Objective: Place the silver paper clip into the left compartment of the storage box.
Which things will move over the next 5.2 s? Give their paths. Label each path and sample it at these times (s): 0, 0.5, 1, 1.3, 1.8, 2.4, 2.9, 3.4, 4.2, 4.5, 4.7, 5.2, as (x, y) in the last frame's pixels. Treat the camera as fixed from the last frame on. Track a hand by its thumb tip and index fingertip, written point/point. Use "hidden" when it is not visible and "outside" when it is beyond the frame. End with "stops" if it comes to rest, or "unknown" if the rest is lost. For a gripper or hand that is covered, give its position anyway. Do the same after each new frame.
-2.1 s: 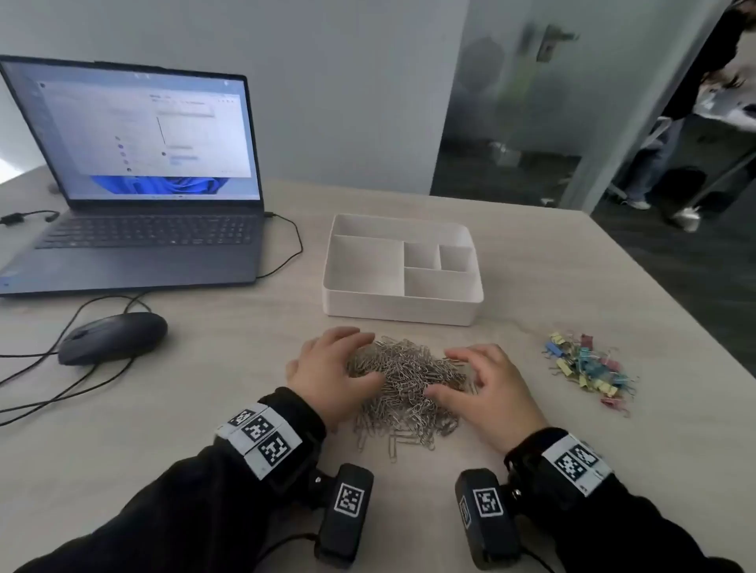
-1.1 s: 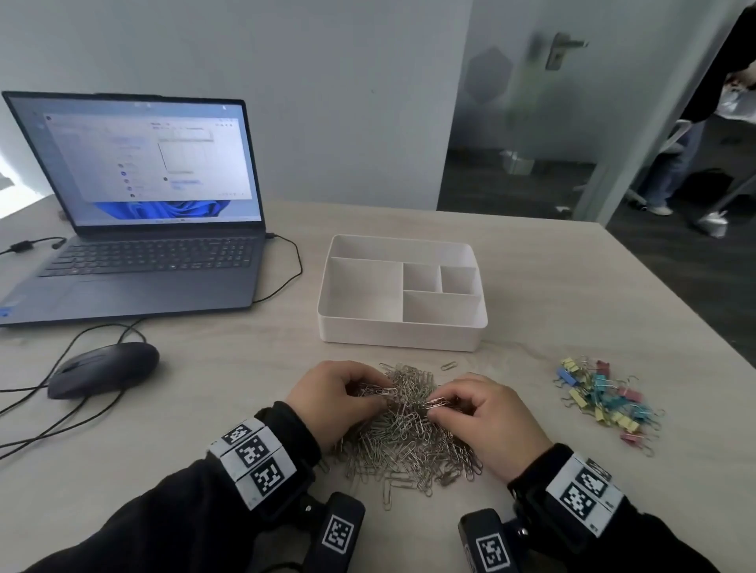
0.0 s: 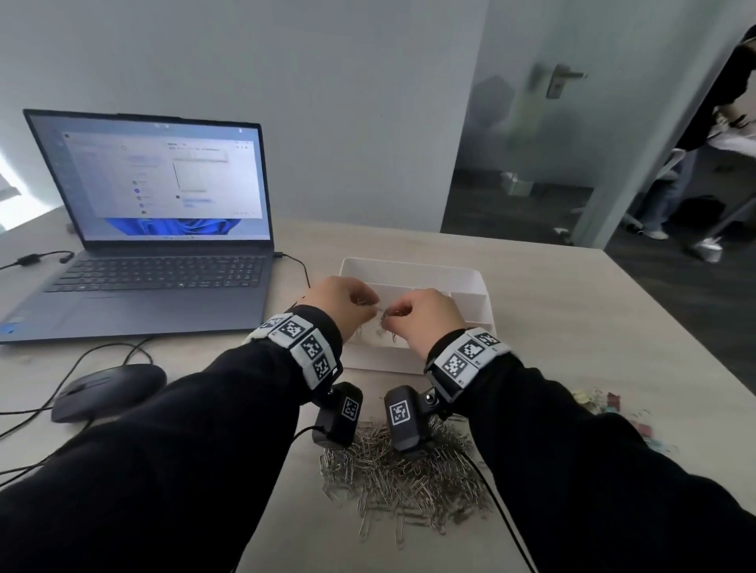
white storage box: (416, 310) (416, 310) (431, 320) stops
bunch of silver paper clips: (384, 321) (393, 342) (393, 342) (393, 342) (393, 342) (393, 342) (393, 342) hidden hidden hidden hidden hidden
bunch of silver paper clips: hidden hidden hidden hidden hidden (413, 418) (416, 411) (401, 323) (391, 340) stops
left hand: (377, 308)/(380, 300) (338, 323)/(332, 298) (357, 336)/(378, 320) (361, 335)/(351, 318) (385, 420)/(378, 388) (398, 448)/(417, 403) (398, 417)/(400, 413) (387, 314)/(387, 312) (377, 325)/(384, 326) (329, 377)/(337, 387) (312, 406)/(317, 416) (347, 416)/(356, 434)
right hand: (381, 319)/(383, 318) (454, 349)/(450, 353) (475, 403)/(454, 383) (446, 418)/(444, 384) (406, 464)/(416, 390) (417, 432)/(413, 413) (426, 418)/(427, 415) (422, 331)/(422, 328) (428, 341)/(425, 335) (455, 434)/(457, 411) (459, 464)/(461, 422) (441, 441)/(440, 420)

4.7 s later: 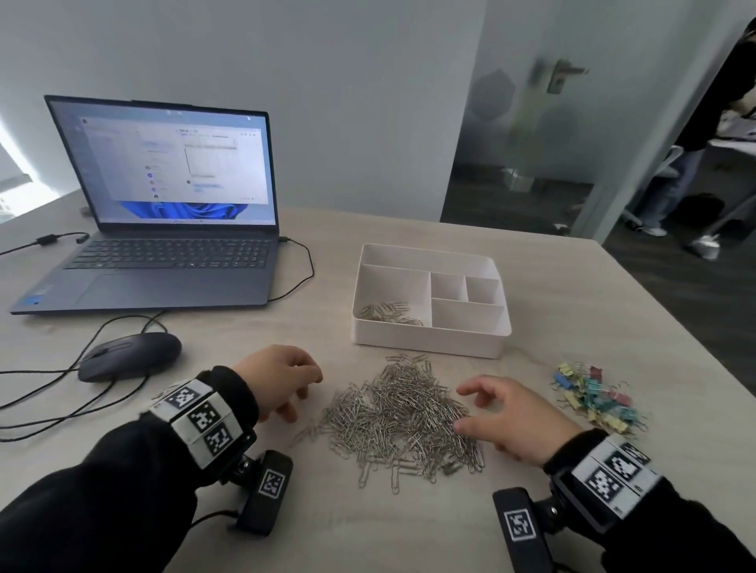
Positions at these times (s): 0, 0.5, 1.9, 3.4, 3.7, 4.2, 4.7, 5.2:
bunch of silver paper clips: hidden hidden hidden (406, 383) (404, 352) (397, 284) (391, 311) (391, 311)
left hand: (316, 371)/(320, 381) (348, 380)/(356, 395) (370, 387)/(388, 366) (382, 390)/(384, 384) (378, 360)/(380, 355) (384, 287)/(383, 282) (391, 298)/(391, 294) (363, 365)/(360, 357)
right hand: (449, 422)/(453, 387) (433, 401)/(433, 385) (437, 392)/(431, 360) (420, 399)/(419, 392) (424, 359)/(422, 355) (406, 296)/(406, 294) (403, 300)/(404, 295) (448, 402)/(449, 370)

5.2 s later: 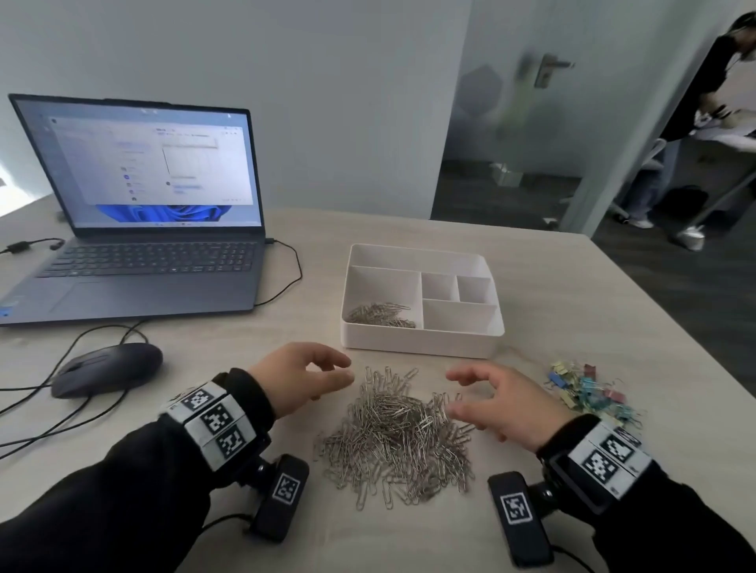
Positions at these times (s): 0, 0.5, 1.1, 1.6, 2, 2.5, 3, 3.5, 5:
bunch of silver paper clips: hidden hidden (399, 398) (397, 380) (396, 312) (391, 298) (386, 315) (386, 315) hidden
left hand: (353, 371)/(350, 363) (390, 451)/(397, 371) (388, 411)/(395, 394) (383, 384)/(389, 377) (383, 315)/(385, 304) (384, 296)/(384, 287) (378, 292)/(384, 290) (357, 309)/(370, 307) (340, 380)/(374, 361)
right hand: (442, 407)/(442, 373) (406, 463)/(403, 384) (409, 409)/(406, 403) (409, 389)/(412, 386) (410, 326)/(412, 322) (400, 297)/(402, 295) (409, 305)/(407, 306) (437, 361)/(436, 364) (434, 396)/(401, 370)

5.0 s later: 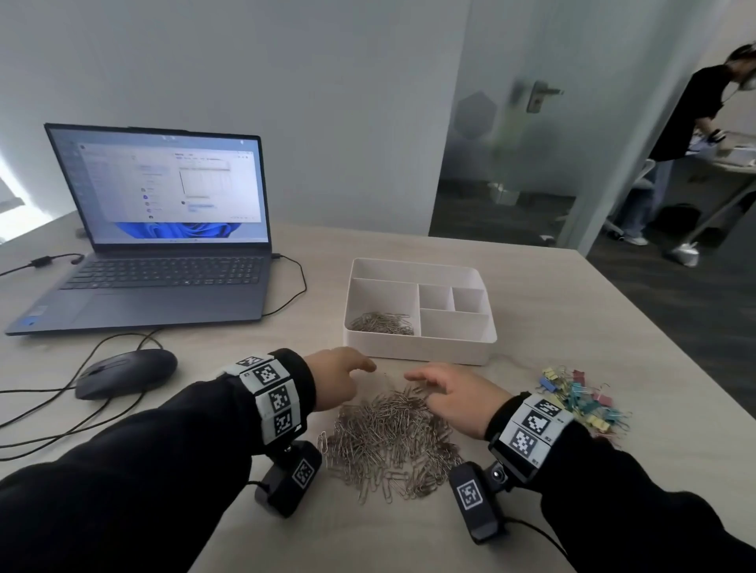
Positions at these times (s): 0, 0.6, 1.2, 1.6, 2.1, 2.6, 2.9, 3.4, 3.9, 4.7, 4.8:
bunch of silver paper clips: hidden hidden (395, 416) (391, 402) (392, 379) (390, 303) (388, 306) (385, 321) (385, 321) hidden hidden
left hand: (343, 382)/(375, 365) (348, 429)/(365, 382) (371, 456)/(388, 393) (379, 415)/(388, 397) (380, 386)/(386, 380) (384, 308)/(385, 303) (380, 303)/(382, 301) (376, 304)/(382, 304) (337, 385)/(339, 388) (352, 383)/(366, 372) (362, 391)/(379, 381)
right hand: (430, 397)/(400, 374) (421, 460)/(415, 389) (404, 446)/(394, 391) (405, 414)/(398, 401) (405, 385)/(405, 381) (402, 306)/(404, 303) (397, 302)/(395, 300) (410, 313)/(408, 316) (430, 407)/(435, 399) (433, 395)/(422, 375) (425, 401)/(409, 377)

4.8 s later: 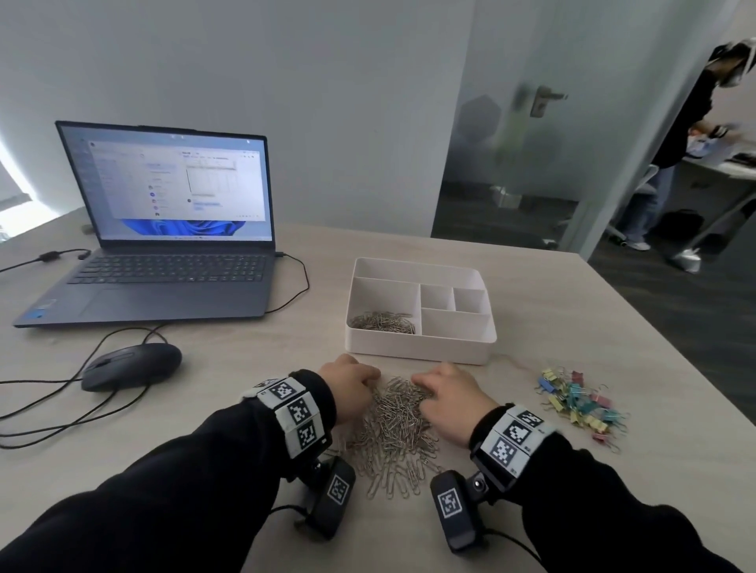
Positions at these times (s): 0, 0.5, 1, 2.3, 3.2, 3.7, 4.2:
bunch of silver paper clips: hidden hidden hidden (398, 438) (399, 427) (398, 404) (399, 375)
left hand: (363, 388)/(380, 379) (386, 379)/(394, 381) (349, 396)/(380, 387) (334, 455)/(360, 409) (383, 461)/(395, 403) (388, 412)/(392, 398) (388, 385)/(390, 378)
right hand: (425, 399)/(410, 375) (412, 396)/(395, 379) (421, 420)/(416, 386) (422, 475)/(416, 397) (396, 465)/(391, 404) (398, 422)/(395, 403) (403, 380)/(404, 376)

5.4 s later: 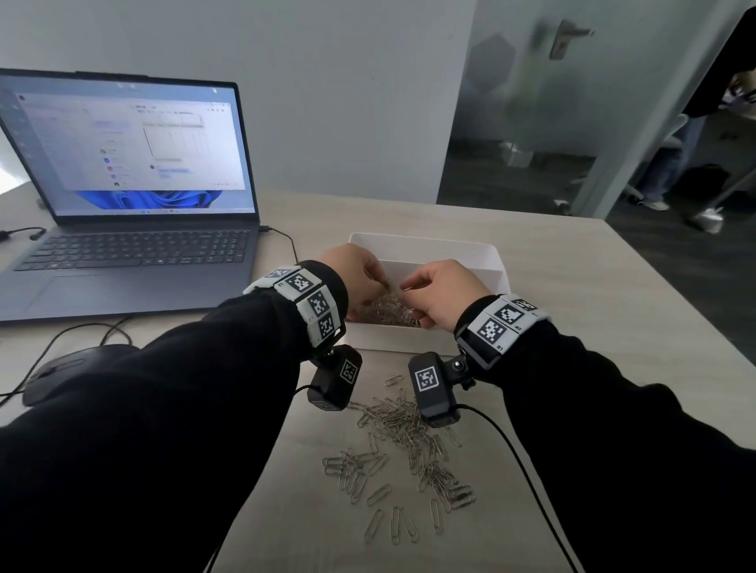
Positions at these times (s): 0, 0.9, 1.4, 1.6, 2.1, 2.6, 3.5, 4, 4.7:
left hand: (388, 288)/(389, 287) (369, 309)/(375, 310) (342, 394)/(361, 383) (335, 411)/(369, 405) (375, 413)/(385, 384) (366, 425)/(381, 389) (380, 473)/(378, 434) (394, 540)/(383, 431) (374, 479)/(384, 409)
right hand: (400, 295)/(399, 291) (424, 325)/(415, 333) (417, 395)/(383, 378) (427, 419)/(388, 406) (437, 425)/(420, 401) (444, 495)/(424, 431) (405, 474)/(407, 435) (387, 505)/(393, 409) (414, 475)/(395, 420)

